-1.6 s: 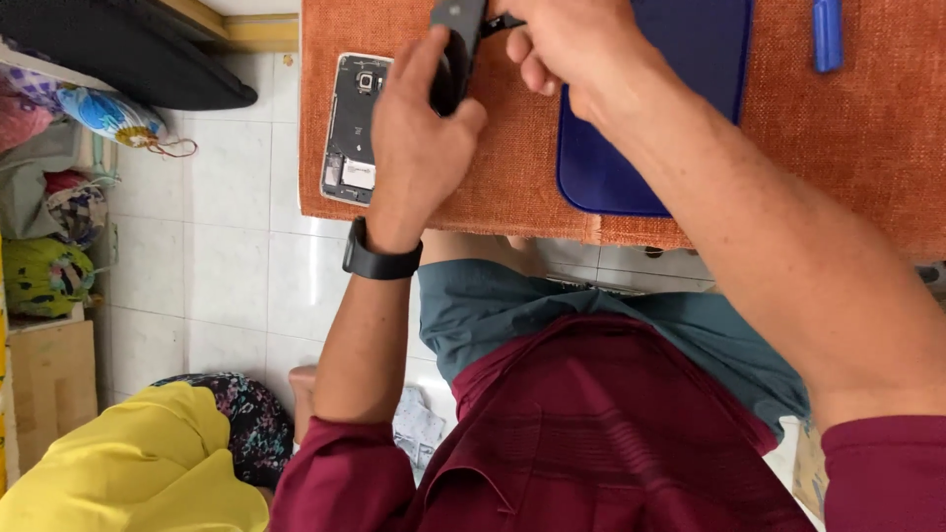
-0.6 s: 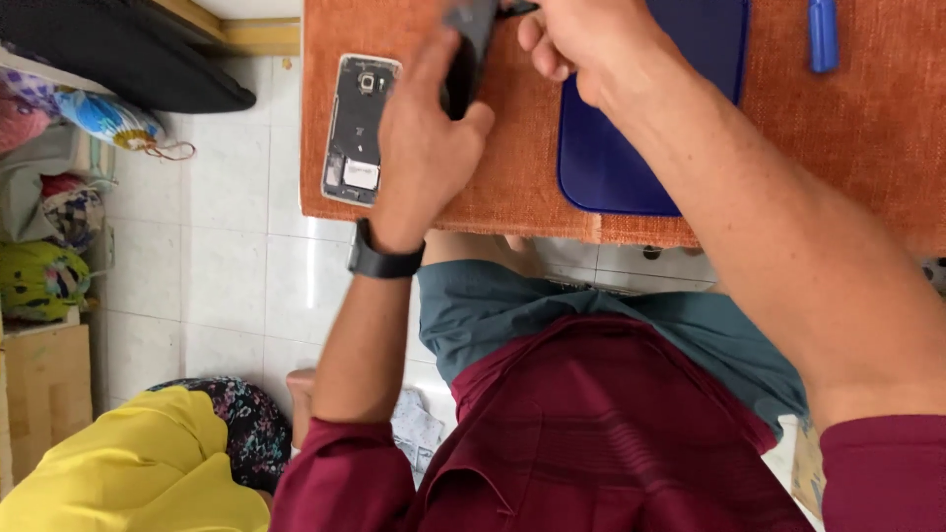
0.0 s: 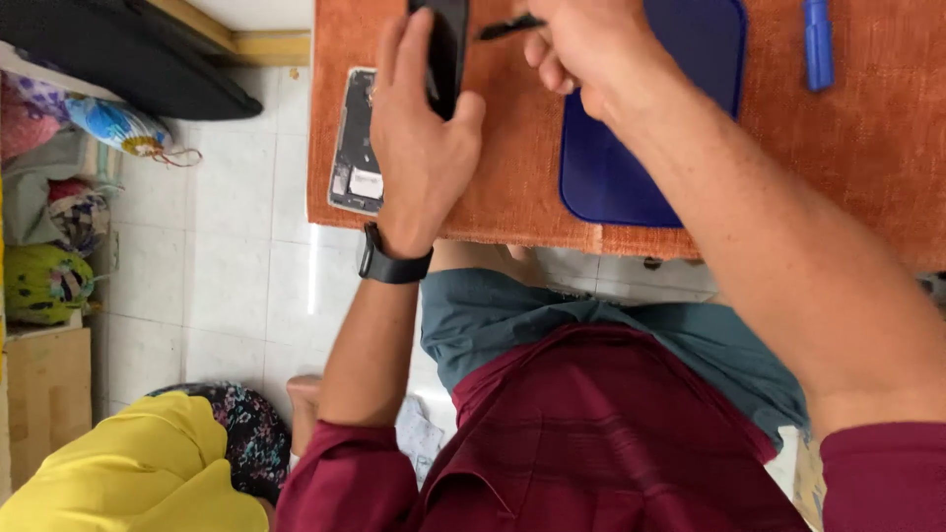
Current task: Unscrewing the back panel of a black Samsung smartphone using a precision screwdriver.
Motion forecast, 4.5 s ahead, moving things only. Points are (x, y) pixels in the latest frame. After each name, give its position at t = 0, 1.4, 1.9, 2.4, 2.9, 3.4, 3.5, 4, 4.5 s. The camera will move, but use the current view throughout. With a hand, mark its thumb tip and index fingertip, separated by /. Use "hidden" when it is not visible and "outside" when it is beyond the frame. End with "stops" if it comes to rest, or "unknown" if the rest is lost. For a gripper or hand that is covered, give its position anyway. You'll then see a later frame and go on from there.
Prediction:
black smartphone: (443, 47) (431, 98) (430, 99) (438, 106) (435, 107) (435, 111) (428, 108) (435, 111) (429, 76)
black precision screwdriver: (522, 22) (548, 28) (535, 48) (541, 32) (533, 43) (527, 45) (522, 44) (530, 51) (562, 54)
left hand: (465, 104)/(435, 28) (415, 143)/(445, 78) (419, 146)/(445, 81) (429, 147)/(452, 85) (432, 146)/(450, 85) (429, 147)/(447, 89) (425, 147)/(441, 87) (428, 149)/(449, 88) (437, 141)/(426, 57)
right hand: (531, 5)/(528, 16) (546, 15)/(547, 21) (529, 31)/(529, 42) (550, 4)/outside (529, 18)/(543, 0) (534, 20)/(538, 8) (521, 41)/(538, 18) (537, 33)/(530, 12) (552, 56)/(545, 43)

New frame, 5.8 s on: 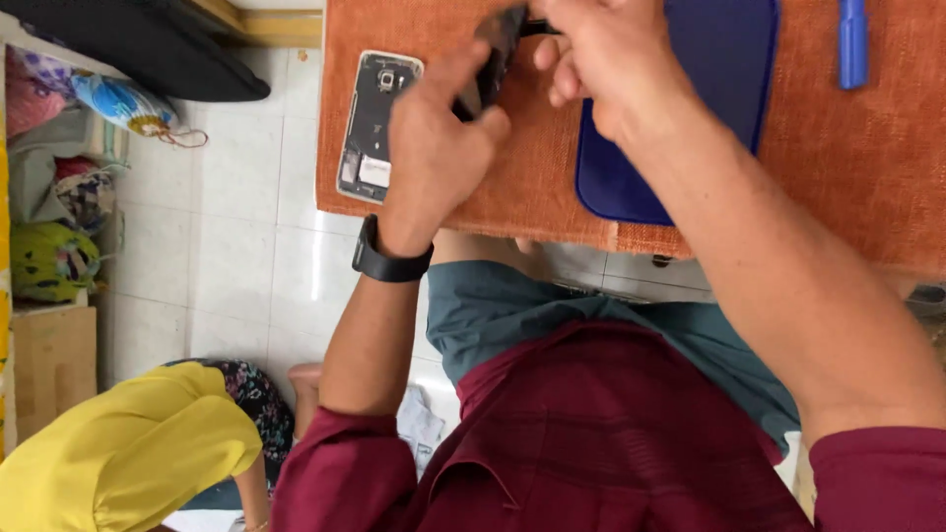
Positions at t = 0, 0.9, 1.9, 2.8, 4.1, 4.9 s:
black smartphone: (492, 62) (488, 61) (456, 81) (470, 104) stops
black precision screwdriver: (544, 27) (559, 17) outside (624, 44) (610, 73) (614, 73)
left hand: (486, 114)/(475, 40) (489, 120)/(473, 49) (460, 111)/(461, 40) (446, 147)/(484, 78) stops
right hand: outside/(540, 15) (560, 0)/(546, 11) outside (626, 33)/(615, 34) (597, 70)/(594, 64) (597, 73)/(599, 67)

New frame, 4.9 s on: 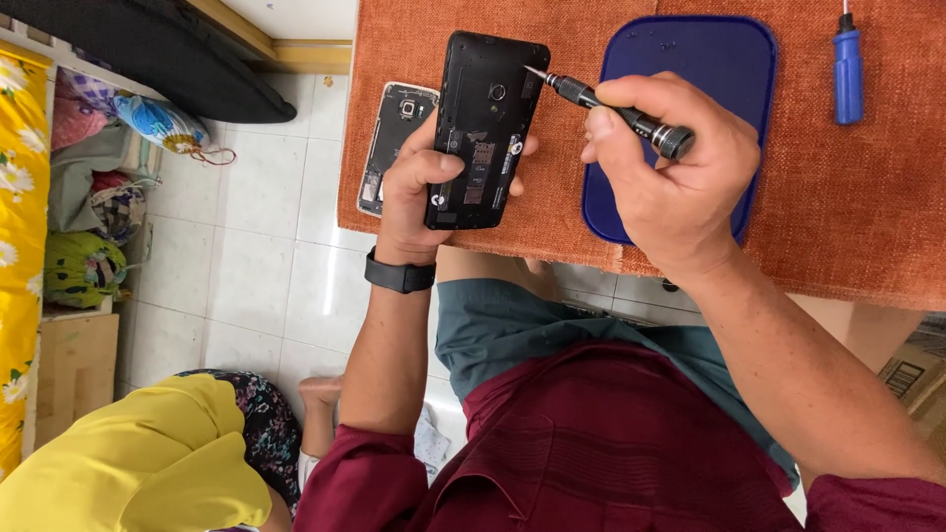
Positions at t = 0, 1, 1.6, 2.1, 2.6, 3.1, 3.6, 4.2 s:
black smartphone: (485, 130) (487, 131) (486, 132) (484, 133) (498, 101) (469, 79) (477, 69) (482, 94)
black precision screwdriver: (613, 108) (614, 110) (612, 111) (617, 112) (596, 53) (580, 49) (556, 34) (560, 43)
left hand: (461, 167)/(497, 106) (461, 169)/(498, 107) (461, 170)/(494, 105) (461, 171)/(493, 105) (499, 152)/(498, 86) (493, 136)/(483, 68) (482, 126)/(465, 52) (494, 141)/(484, 72)
right hand: (598, 107)/(599, 102) (599, 105)/(598, 99) (597, 109)/(599, 104) (606, 107)/(605, 104) (582, 32)/(579, 32) (583, 28)/(584, 22) (576, 31)/(570, 28) (576, 24)/(569, 25)

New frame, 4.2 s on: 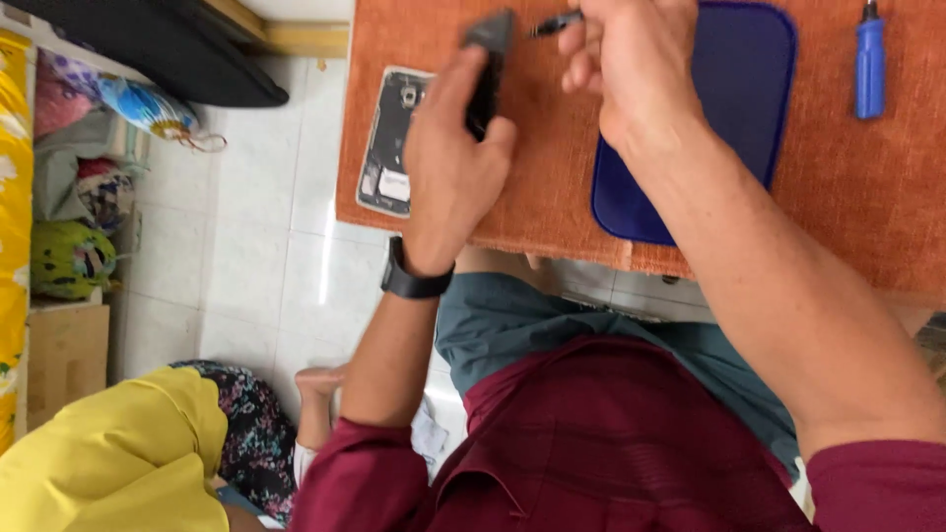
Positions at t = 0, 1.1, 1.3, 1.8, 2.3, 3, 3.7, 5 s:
black smartphone: (485, 74) (461, 139) (463, 143) (462, 137) stops
black precision screwdriver: (569, 19) (587, 86) (603, 53) (580, 72) (573, 70) (569, 78) stops
left hand: (497, 125)/(488, 50) (437, 169)/(472, 99) (434, 173)/(472, 100) (431, 168)/(474, 89) (432, 164)/(474, 87) stops
right hand: outside (573, 88)/(591, 76) (572, 56)/(594, 33) (553, 72)/(570, 58) (545, 70)/(558, 57) (538, 84)/(554, 67) (538, 83)/(552, 70) (543, 83)/(557, 76)

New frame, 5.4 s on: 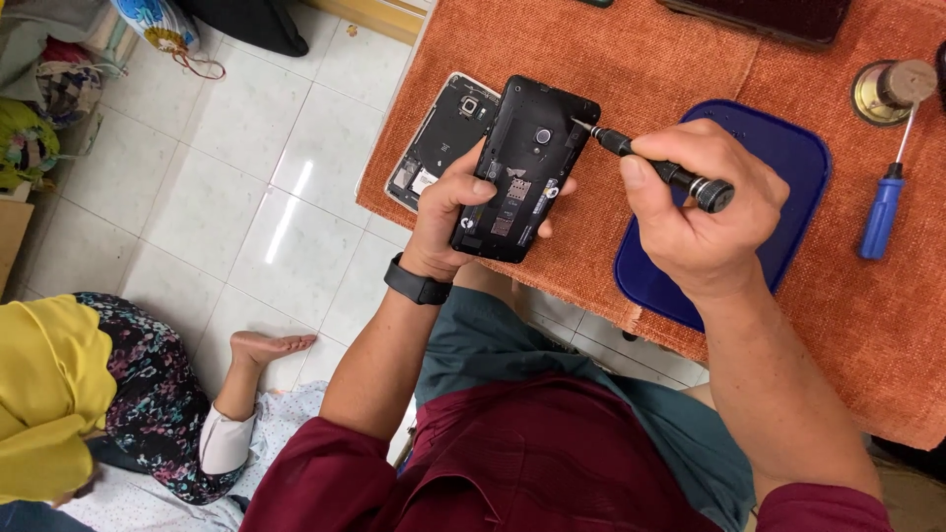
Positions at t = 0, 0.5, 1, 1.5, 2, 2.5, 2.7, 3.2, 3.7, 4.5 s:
left hand: (495, 192)/(542, 131) (495, 192)/(543, 132) (495, 193)/(544, 133) (494, 194)/(542, 133) (494, 193)/(542, 134) (509, 194)/(550, 135) (514, 192)/(549, 134) (512, 193)/(543, 141) (523, 207)/(556, 147) (510, 201)/(544, 142)
right hand: (627, 152)/(642, 149) (628, 149)/(642, 150) (628, 148)/(644, 149) (630, 149)/(641, 152) (628, 147)/(639, 153) (636, 150)/(638, 147) (683, 133)/(650, 140) (654, 153)/(663, 141) (692, 177)/(691, 156) (666, 169)/(693, 138)

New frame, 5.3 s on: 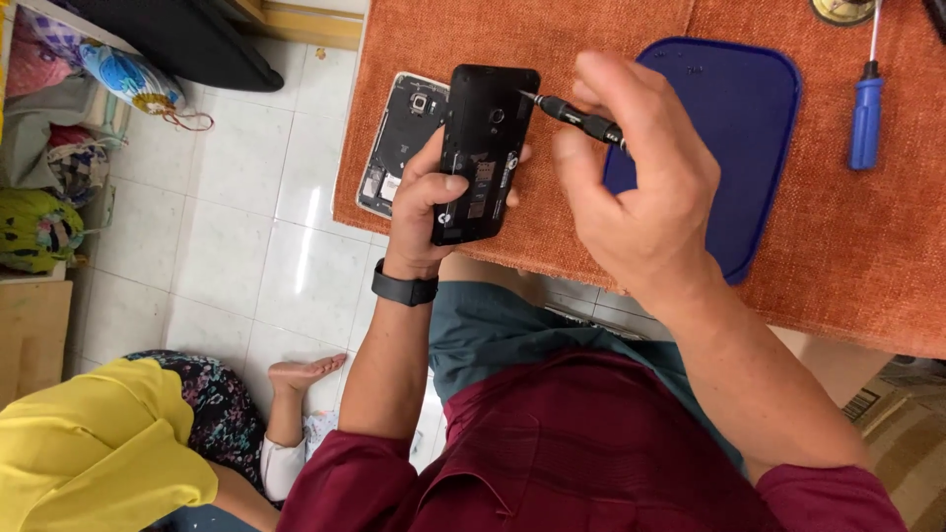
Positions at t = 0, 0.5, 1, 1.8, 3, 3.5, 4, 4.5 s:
black smartphone: (485, 152) (485, 111) (492, 92) (540, 96) (537, 99) (499, 137) stops
black precision screwdriver: (591, 126) (608, 99) (603, 77) (613, 57) (606, 42) (680, 65) (623, 106) (622, 106)
left hand: (464, 185)/(491, 124) (502, 174)/(492, 87) (512, 151)/(501, 71) (530, 147)/(525, 67) (530, 147)/(532, 78) (471, 164)/(502, 90) (462, 171)/(507, 100) (465, 170)/(510, 101)
right hand: (583, 124)/(586, 67) (613, 93)/(593, 90) (608, 61)/(584, 64) (604, 38)/(590, 40) (605, 19)/(588, 26) (693, 61)/(673, 42) (618, 99)/(618, 89) (611, 99)/(616, 83)

